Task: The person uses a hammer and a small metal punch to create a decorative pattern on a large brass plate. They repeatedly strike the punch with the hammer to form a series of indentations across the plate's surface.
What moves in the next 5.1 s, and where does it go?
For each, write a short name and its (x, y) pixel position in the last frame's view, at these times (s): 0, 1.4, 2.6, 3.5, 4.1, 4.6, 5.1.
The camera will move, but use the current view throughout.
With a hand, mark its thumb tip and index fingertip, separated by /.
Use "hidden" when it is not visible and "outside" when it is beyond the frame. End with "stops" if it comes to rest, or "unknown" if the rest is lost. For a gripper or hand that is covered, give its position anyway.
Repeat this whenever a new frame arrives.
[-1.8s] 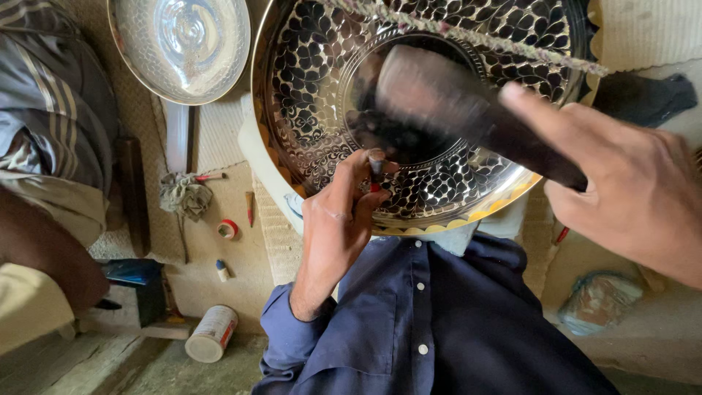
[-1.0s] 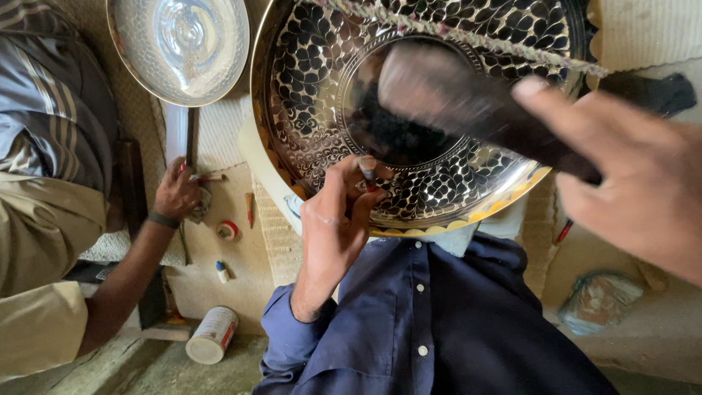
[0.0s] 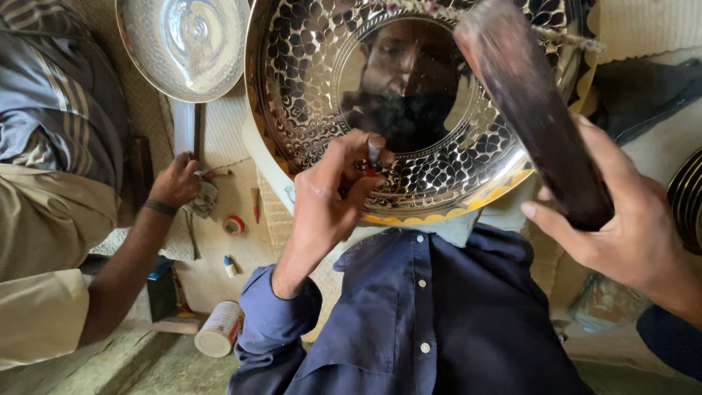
dark wooden hammer stick: (534, 115) (499, 102) (496, 108) (594, 120) (508, 148) (486, 153) (500, 123)
left hand: (376, 179)/(371, 140) (375, 177)/(376, 131) (370, 172)/(372, 136) (380, 178)/(374, 134) (383, 183)/(385, 134) stops
right hand: (532, 213)/(569, 123) (557, 172)/(546, 90) (557, 170)/(543, 92) (541, 223)/(575, 147) (562, 207)/(569, 151) (565, 189)/(513, 145) (565, 186)/(544, 109)

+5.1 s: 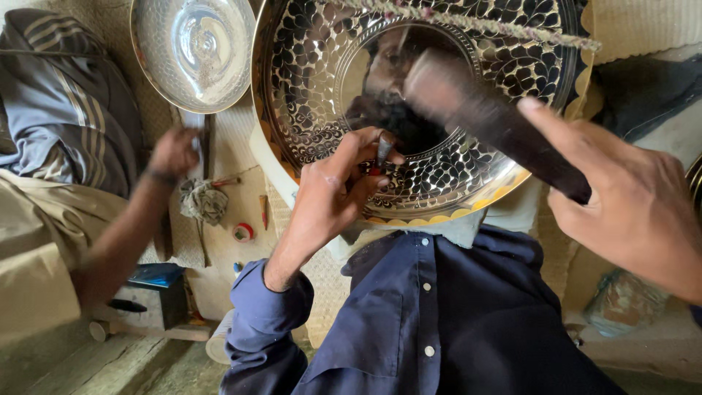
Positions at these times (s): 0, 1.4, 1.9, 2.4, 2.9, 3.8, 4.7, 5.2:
dark wooden hammer stick: (497, 123) (515, 104) (490, 154) (603, 170) (523, 139) (492, 155) (496, 138) (501, 126)
right hand: (565, 183)/(538, 106) (561, 173)/(561, 83) (571, 199)/(516, 137) (517, 193)/(576, 165) (554, 192)/(594, 155) (559, 200)/(543, 136) (555, 198)/(535, 126) (550, 191)/(544, 113)

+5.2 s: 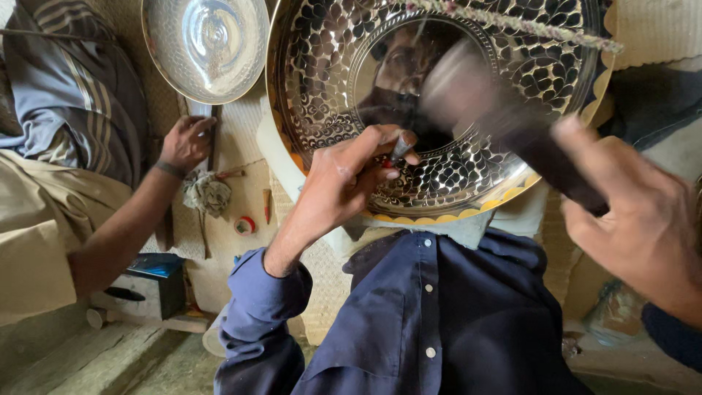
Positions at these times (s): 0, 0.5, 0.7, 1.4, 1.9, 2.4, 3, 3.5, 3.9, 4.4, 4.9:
dark wooden hammer stick: (516, 126) (617, 98) (509, 128) (521, 148) (536, 121) (503, 143) (505, 142) (510, 134) (532, 116) (509, 146) (662, 100)
small metal punch with red band: (395, 154) (391, 150) (393, 149) (390, 155) (392, 152) (393, 149) (395, 149) (396, 150) (389, 148) (382, 142) (387, 147)
left hand: (393, 171)/(403, 136) (379, 166)/(398, 133) (383, 165)/(400, 134) (381, 174)/(395, 133) (383, 173)/(392, 129) (388, 171)/(397, 123) (386, 170)/(402, 122) (387, 172)/(403, 128) (386, 167)/(395, 126) (380, 168)/(383, 123) (383, 172)/(389, 126)
right hand: (562, 195)/(562, 115) (571, 187)/(628, 99) (577, 182)/(570, 129) (551, 188)/(579, 129) (555, 190)/(569, 156) (565, 194)/(535, 125) (574, 189)/(543, 123) (579, 186)/(556, 113) (565, 180)/(582, 96) (578, 194)/(548, 124) (580, 175)/(600, 156)

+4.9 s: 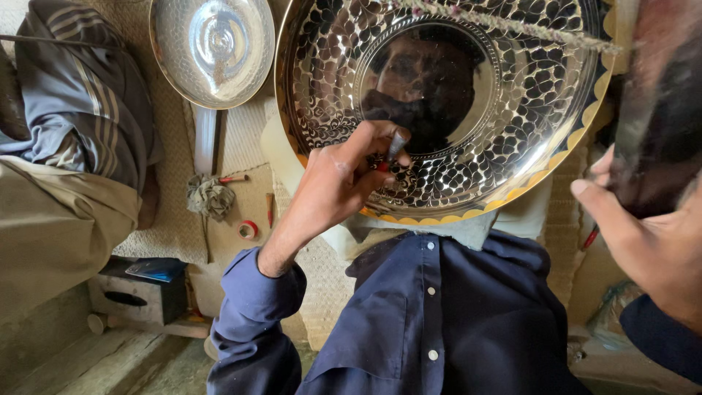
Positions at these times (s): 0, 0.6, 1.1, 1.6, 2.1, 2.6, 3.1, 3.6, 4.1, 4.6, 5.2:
dark wooden hammer stick: (661, 110) (505, 152) (518, 127) (507, 141) (550, 140) (637, 137) (666, 150) (576, 118) (535, 127) (521, 133) (522, 132)
small metal punch with red band: (391, 153) (394, 153) (392, 151) (392, 150) (368, 126) (421, 136) (432, 151) (431, 150) (433, 148) (429, 153) (431, 155)
left hand: (386, 177)/(393, 132) (389, 178)/(396, 128) (389, 176)/(397, 127) (389, 173)/(399, 123) (379, 146)/(363, 107) (424, 154)/(424, 118) (416, 160)/(437, 133) (416, 160)/(432, 134) (419, 159)/(438, 134) (414, 160)/(437, 131) (408, 160)/(434, 139)
right hand: (581, 182)/(600, 163) (570, 203)/(535, 137) (572, 195)/(545, 124) (578, 190)/(544, 121) (571, 184)/(617, 130) (550, 189)/(602, 163) (607, 188)/(661, 169) (567, 181)/(599, 135) (573, 178)/(569, 129) (570, 179)/(581, 119) (588, 168)/(598, 114)

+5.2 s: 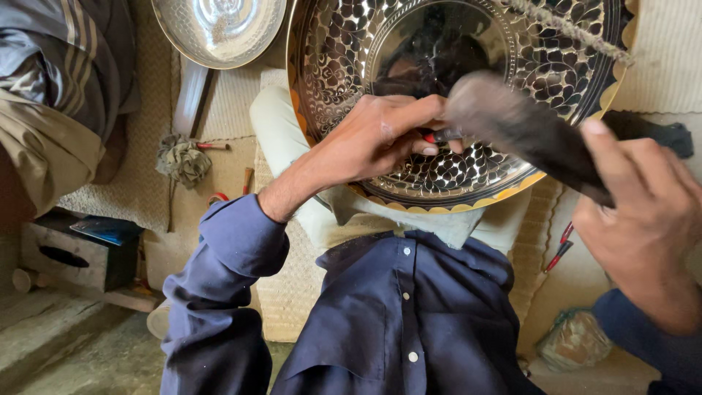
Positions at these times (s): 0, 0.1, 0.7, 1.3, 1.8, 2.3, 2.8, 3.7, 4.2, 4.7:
dark wooden hammer stick: (532, 132) (608, 108) (615, 111) (607, 124) (579, 149) (574, 134) (556, 130) (527, 144) (555, 132) (639, 120)
small metal punch with red band: (442, 136) (447, 132) (443, 124) (435, 105) (436, 128) (444, 133) (441, 132) (436, 137) (438, 130) (440, 129)
left hand: (415, 140)/(452, 117) (414, 140)/(456, 110) (429, 137)/(455, 112) (423, 129)/(441, 93) (421, 138)/(449, 115) (422, 144)/(460, 114) (416, 139)/(460, 114) (422, 145)/(451, 118) (429, 141)/(454, 120) (426, 143)/(454, 113)
right hand: (588, 178)/(617, 120) (587, 181)/(626, 121) (587, 181)/(656, 119) (578, 188)/(657, 133) (593, 185)/(651, 166) (591, 183)/(584, 145) (575, 186)/(580, 127) (584, 184)/(603, 115) (585, 183)/(613, 124) (589, 176)/(655, 107)

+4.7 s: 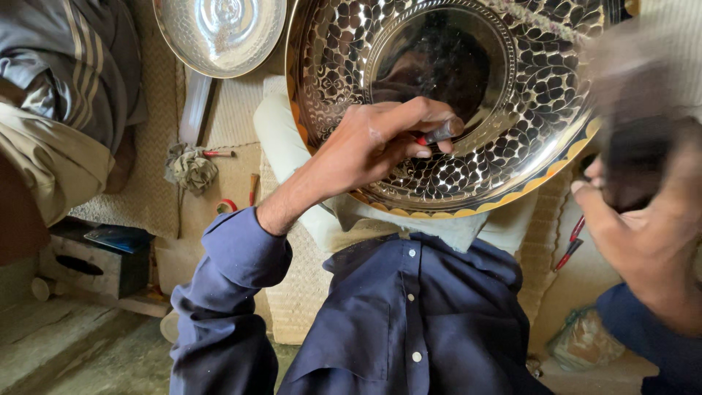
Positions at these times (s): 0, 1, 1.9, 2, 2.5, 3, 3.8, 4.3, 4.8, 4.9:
dark wooden hammer stick: (636, 121) (547, 139) (519, 143) (543, 125) (560, 107) (521, 134) (528, 138) (585, 110) (624, 210) (580, 207)
small metal punch with red band: (437, 134) (416, 133) (416, 134) (420, 131) (421, 131) (419, 134) (420, 134) (416, 132) hidden hidden
left hand: (423, 147)/(449, 118) (401, 141)/(427, 113) (408, 144)/(425, 104) (406, 145)/(432, 108) (406, 144)/(435, 106) (402, 142)/(429, 101) (403, 147)/(435, 106) (407, 143)/(431, 109) (326, 245)/(316, 245) (329, 258)/(318, 261)
right hand: (589, 177)/(651, 108) (599, 170)/(637, 127) (583, 185)/(560, 122) (568, 182)/(592, 112) (577, 180)/(574, 110) (582, 179)/(586, 108) (596, 187)/(590, 118) (591, 173)/(621, 101) (581, 200)/(608, 190) (560, 204)/(577, 196)

